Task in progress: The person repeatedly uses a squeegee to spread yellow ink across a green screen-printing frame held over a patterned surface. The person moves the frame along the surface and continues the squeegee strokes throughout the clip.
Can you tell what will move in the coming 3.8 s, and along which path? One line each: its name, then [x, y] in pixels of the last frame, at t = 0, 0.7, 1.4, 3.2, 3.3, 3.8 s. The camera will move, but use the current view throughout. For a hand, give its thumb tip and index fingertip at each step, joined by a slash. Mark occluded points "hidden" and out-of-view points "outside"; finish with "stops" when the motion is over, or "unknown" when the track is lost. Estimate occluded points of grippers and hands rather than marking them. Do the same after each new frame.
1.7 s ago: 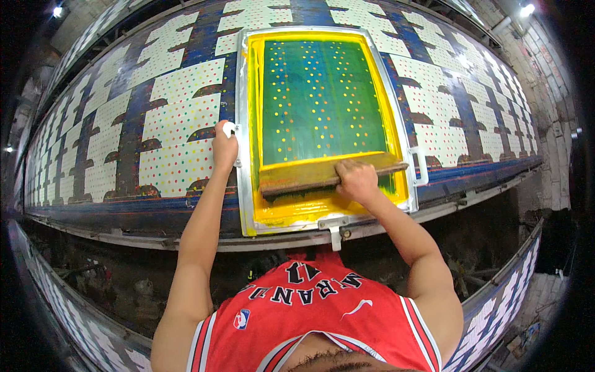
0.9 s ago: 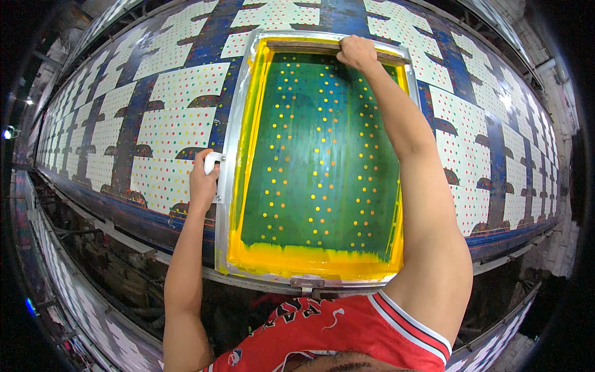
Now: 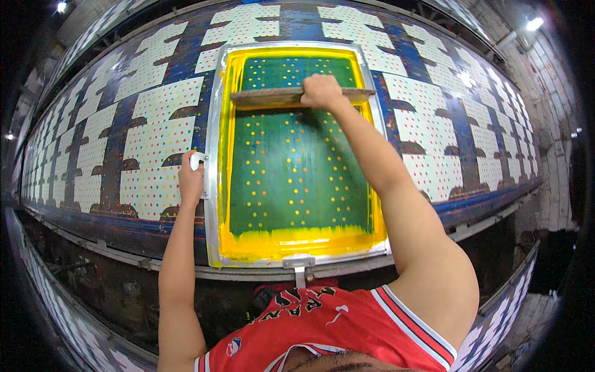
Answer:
green screen-printing frame: [297, 146] [304, 151] [295, 143] [423, 150] [426, 151] [431, 146]
wooden squeegee: [301, 98] [302, 246] [290, 224] [416, 224] [418, 224] [424, 220]
left hand: [201, 168]/[194, 152] [199, 159]/[196, 142] [194, 159]/[191, 144] [337, 154]/[331, 139] [343, 156]/[337, 140] [352, 150]/[345, 135]
right hand: [308, 96]/[312, 93] [294, 258]/[312, 243] [369, 227]/[371, 219] [470, 182]/[467, 185] [470, 186]/[467, 188] [474, 182]/[472, 186]

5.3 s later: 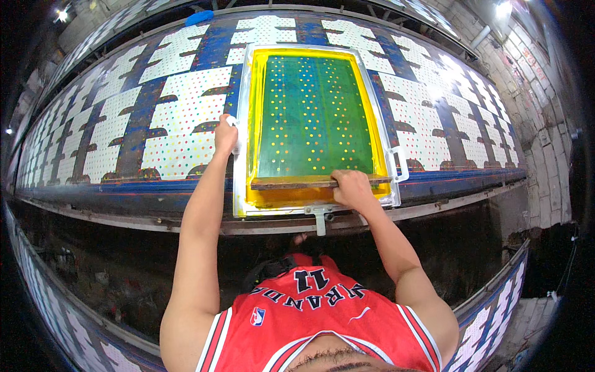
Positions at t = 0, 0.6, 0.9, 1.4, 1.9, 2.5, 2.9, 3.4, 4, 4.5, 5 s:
green screen-printing frame: [315, 121] [315, 123] [313, 122] [305, 123] [306, 121] [304, 123] [307, 125] [308, 123] [304, 120] [303, 119] [308, 122]
wooden squeegee: [320, 184] [315, 193] [312, 154] [307, 77] [309, 54] [298, 57] [295, 91] [319, 161] [310, 63] [308, 52] [314, 83]
right hand: [338, 186]/[338, 180] [324, 199]/[327, 192] [317, 162]/[320, 158] [309, 80]/[313, 78] [314, 55]/[316, 53] [303, 57]/[305, 53] [304, 90]/[302, 86] [329, 164]/[331, 158] [316, 65]/[316, 62] [312, 53]/[316, 50] [320, 83]/[322, 81]

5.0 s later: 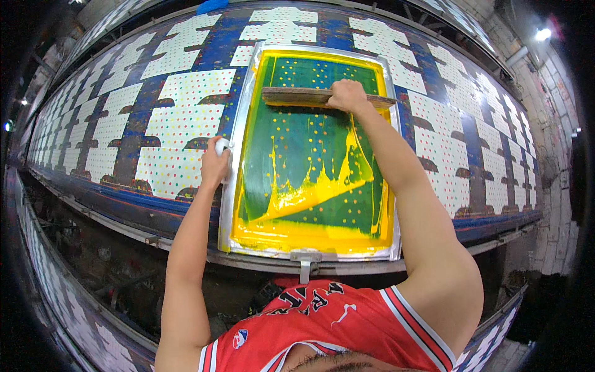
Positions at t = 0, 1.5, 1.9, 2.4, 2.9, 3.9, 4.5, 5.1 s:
green screen-printing frame: [315, 145] [316, 145] [326, 153] [337, 148] [433, 153] [446, 167] stops
wooden squeegee: [328, 99] [305, 227] [311, 238] [318, 243] [423, 233] [434, 238] stops
left hand: [227, 150]/[219, 138] [225, 138]/[214, 129] [225, 140]/[214, 131] [212, 120]/[211, 114] [340, 138]/[332, 129] [370, 155]/[363, 144] [377, 156]/[371, 145] [372, 153]/[369, 142]
right hand: [335, 99]/[339, 96] [328, 246]/[343, 224] [404, 205]/[414, 200] [411, 201]/[416, 196] [478, 191]/[478, 186] [484, 202]/[481, 201] [481, 206]/[478, 206] [485, 209]/[486, 205]

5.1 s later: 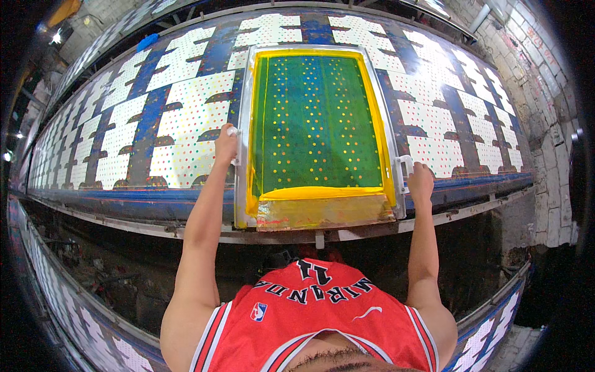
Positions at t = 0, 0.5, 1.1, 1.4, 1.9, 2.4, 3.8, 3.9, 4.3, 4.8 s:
wooden squeegee: [324, 211] [323, 211] [323, 177] [319, 111] [313, 60] [313, 52] [324, 208] [322, 205] [313, 209] [316, 210]
left hand: [233, 132]/[230, 123] [235, 133]/[232, 125] [236, 135]/[234, 126] [234, 138]/[231, 129] [230, 142]/[228, 134] [229, 144]/[227, 135] [235, 132]/[233, 124] [234, 132]/[233, 125] [230, 130]/[228, 122] [222, 132]/[220, 124]
right hand: [412, 172]/[414, 167] [346, 229]/[334, 212] [329, 186]/[331, 177] [325, 118]/[328, 114] [310, 63]/[318, 59] [310, 58]/[318, 51] [329, 214]/[334, 207] [322, 218]/[331, 209] [342, 218]/[351, 206] [408, 169]/[413, 163]

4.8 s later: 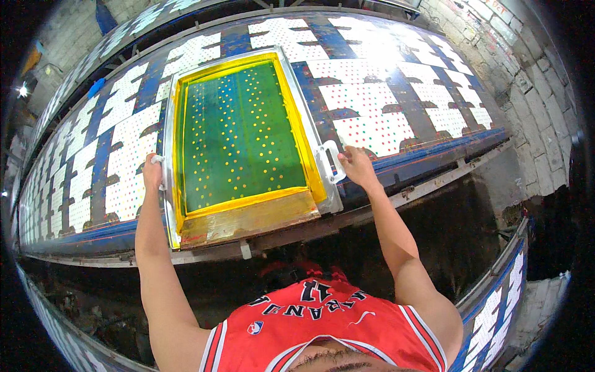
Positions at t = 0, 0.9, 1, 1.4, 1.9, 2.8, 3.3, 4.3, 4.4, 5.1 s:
green screen-printing frame: [241, 139] [243, 127] [255, 119] [335, 104] [357, 110] [366, 112] [356, 115] [355, 116] [354, 119] [350, 114]
wooden squeegee: [249, 219] [249, 220] [266, 212] [356, 183] [377, 185] [384, 183] [394, 178] [357, 99] [348, 80] [331, 47]
left hand: [156, 162]/[154, 155] [140, 149]/[137, 142] [147, 142]/[144, 135] [243, 124]/[233, 118] [277, 123]/[265, 117] [290, 126]/[278, 119] [292, 129]/[277, 119] [294, 135]/[279, 125] [294, 137]/[280, 128] [292, 133]/[282, 125]
right hand: [339, 156]/[346, 149] [340, 152]/[340, 158] [356, 143]/[354, 146] [416, 127]/[415, 123] [429, 133]/[427, 135] [435, 134]/[434, 136] [419, 184]/[411, 171] [367, 104]/[369, 100] [354, 83]/[357, 80] [335, 49]/[336, 45]

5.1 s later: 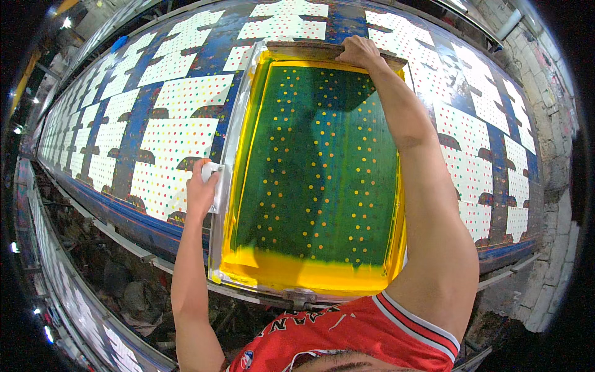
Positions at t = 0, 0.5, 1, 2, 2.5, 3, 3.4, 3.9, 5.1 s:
green screen-printing frame: [314, 165] [322, 167] [330, 171] [327, 188] [346, 185] [457, 188] [469, 194] [470, 193] [465, 184]
wooden squeegee: [337, 53] [334, 112] [317, 263] [315, 273] [320, 274] [434, 270] [441, 271] [441, 270] [435, 262]
left hand: [215, 174]/[208, 161] [217, 170]/[210, 156] [221, 162]/[212, 147] [221, 161]/[213, 145] [195, 132]/[200, 120] [360, 177]/[354, 156] [379, 181]/[376, 159] [377, 180]/[373, 157] [372, 161]/[365, 140]
right hand: [340, 58]/[347, 51] [346, 116]/[350, 108] [329, 272]/[334, 265] [410, 245]/[422, 244] [441, 229]/[434, 235] [500, 222]/[493, 229] [502, 229]/[494, 237] [500, 235]/[496, 236] [498, 230]/[495, 231]

